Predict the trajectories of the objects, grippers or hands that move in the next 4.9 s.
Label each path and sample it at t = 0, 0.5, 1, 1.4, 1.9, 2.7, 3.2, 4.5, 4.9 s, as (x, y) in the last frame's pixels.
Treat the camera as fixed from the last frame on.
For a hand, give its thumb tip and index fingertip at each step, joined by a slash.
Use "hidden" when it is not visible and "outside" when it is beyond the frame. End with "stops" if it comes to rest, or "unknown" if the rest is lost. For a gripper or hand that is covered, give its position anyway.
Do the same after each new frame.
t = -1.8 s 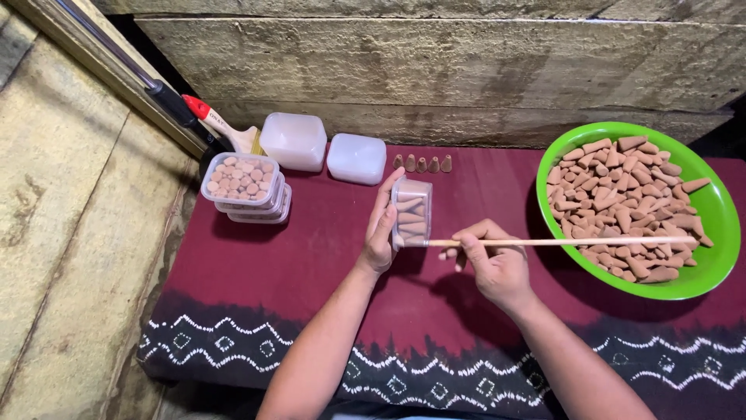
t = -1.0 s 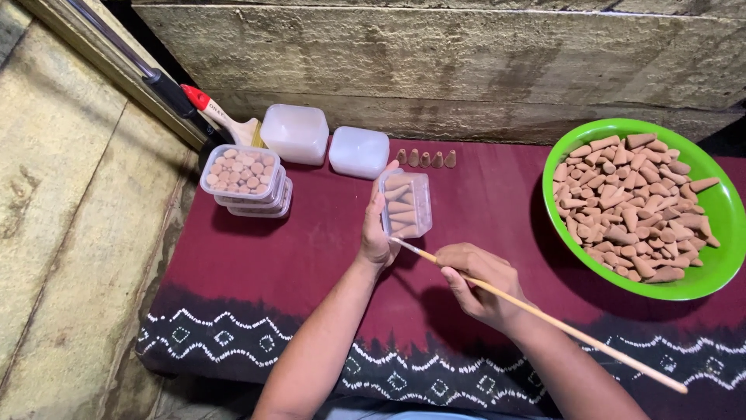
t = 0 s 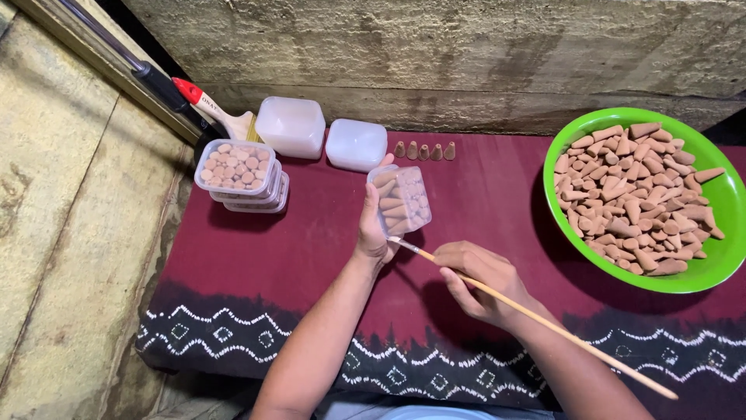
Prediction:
clear plastic container of incense cones: (401, 199) (403, 203) (400, 201) (415, 210) (416, 209) (422, 212) stops
long thin wooden paintbrush: (533, 316) (528, 245) (535, 307) (553, 298) (559, 308) (551, 322) (572, 306) (578, 309) (585, 263)
left hand: (369, 179)/(390, 159) (369, 183)/(389, 163) (368, 181)/(382, 156) (390, 198)/(402, 166) (395, 194)/(408, 162) (404, 195)/(413, 164) (412, 198)/(419, 166) (401, 196)/(415, 167) (419, 206)/(408, 157)
right hand: (443, 271)/(432, 267) (465, 239)/(453, 241) (442, 266)/(434, 265) (456, 234)/(448, 231) (460, 255)/(446, 244) (451, 274)/(441, 269) (474, 244)/(463, 235) (492, 252)/(482, 238) (499, 240)/(482, 239)

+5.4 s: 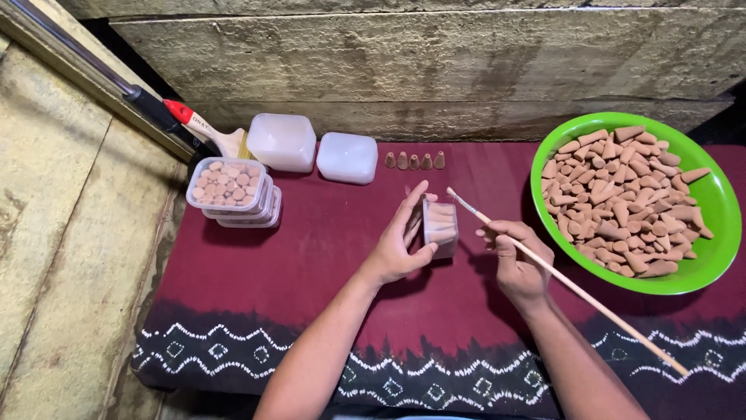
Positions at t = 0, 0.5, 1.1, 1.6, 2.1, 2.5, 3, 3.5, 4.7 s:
clear plastic container of incense cones: (439, 226) (443, 246) (446, 246) (444, 248) (431, 239) (425, 236) (419, 232) (415, 229) (428, 248)
long thin wooden paintbrush: (568, 281) (573, 233) (592, 274) (600, 262) (586, 321) (585, 323) (583, 320) (570, 332) (598, 276)
left hand: (437, 251)/(423, 183) (418, 264)/(458, 216) (429, 233)/(459, 213) (422, 228)/(456, 217) (401, 223)/(438, 207) (391, 222)/(431, 204) (384, 219)/(423, 198) (379, 217)/(420, 196) (429, 261)/(440, 206)
right hand: (496, 233)/(490, 227) (488, 242)/(489, 248) (485, 253)/(483, 262) (507, 236)/(505, 242) (489, 258)/(483, 251) (486, 263)/(477, 257) (480, 263)/(471, 257) (465, 286)/(455, 278) (500, 243)/(488, 251)

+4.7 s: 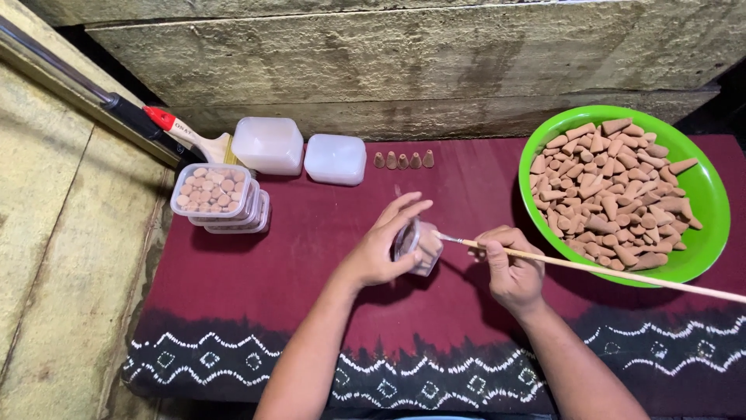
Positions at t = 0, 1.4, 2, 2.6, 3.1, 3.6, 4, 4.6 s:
clear plastic container of incense cones: (418, 246) (428, 233) (434, 230) stops
long thin wooden paintbrush: (589, 268) (555, 297) (572, 289) (559, 315) (569, 299) (567, 290) (569, 302) (565, 292)
left hand: (420, 259)/(430, 204) (392, 251)/(427, 213) (415, 224)/(436, 204) stops
right hand: (491, 239)/(479, 248) (454, 258)/(448, 257) (465, 258)/(458, 262) (457, 270)/(448, 268) (461, 270)/(450, 268) (460, 270)/(450, 272) (463, 271)/(454, 273) (456, 271)/(449, 272)

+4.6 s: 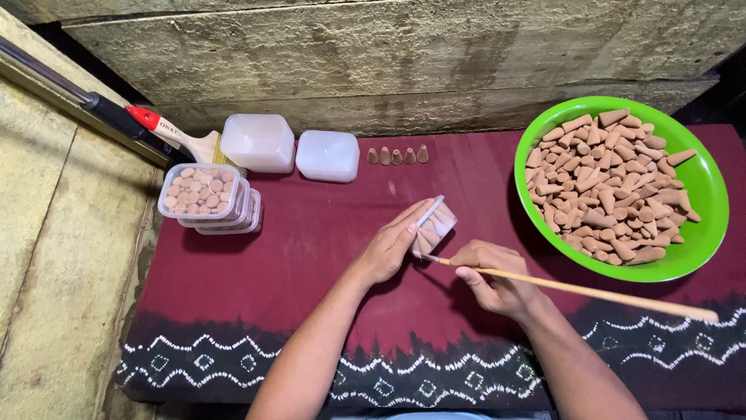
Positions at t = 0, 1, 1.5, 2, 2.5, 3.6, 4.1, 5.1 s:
clear plastic container of incense cones: (432, 226) (432, 229) (432, 232) (408, 224) (437, 227) (426, 219) (434, 230) (444, 232)
long thin wooden paintbrush: (567, 287) (579, 327) (585, 299) (580, 261) (485, 274) (594, 274) (594, 267) (582, 253)
left hand: (415, 225)/(436, 200) (414, 228)/(435, 203) (417, 231)/(435, 207) (376, 230)/(397, 192) (406, 231)/(416, 188) (415, 248)/(407, 210) (424, 256)/(417, 222) (422, 227)/(432, 209)
right hand: (456, 267)/(449, 268) (466, 269)/(458, 269) (486, 245)/(477, 247) (489, 233)/(471, 237) (446, 247)/(465, 218) (513, 227)/(494, 222) (504, 228)/(499, 231) (506, 241)/(493, 245)

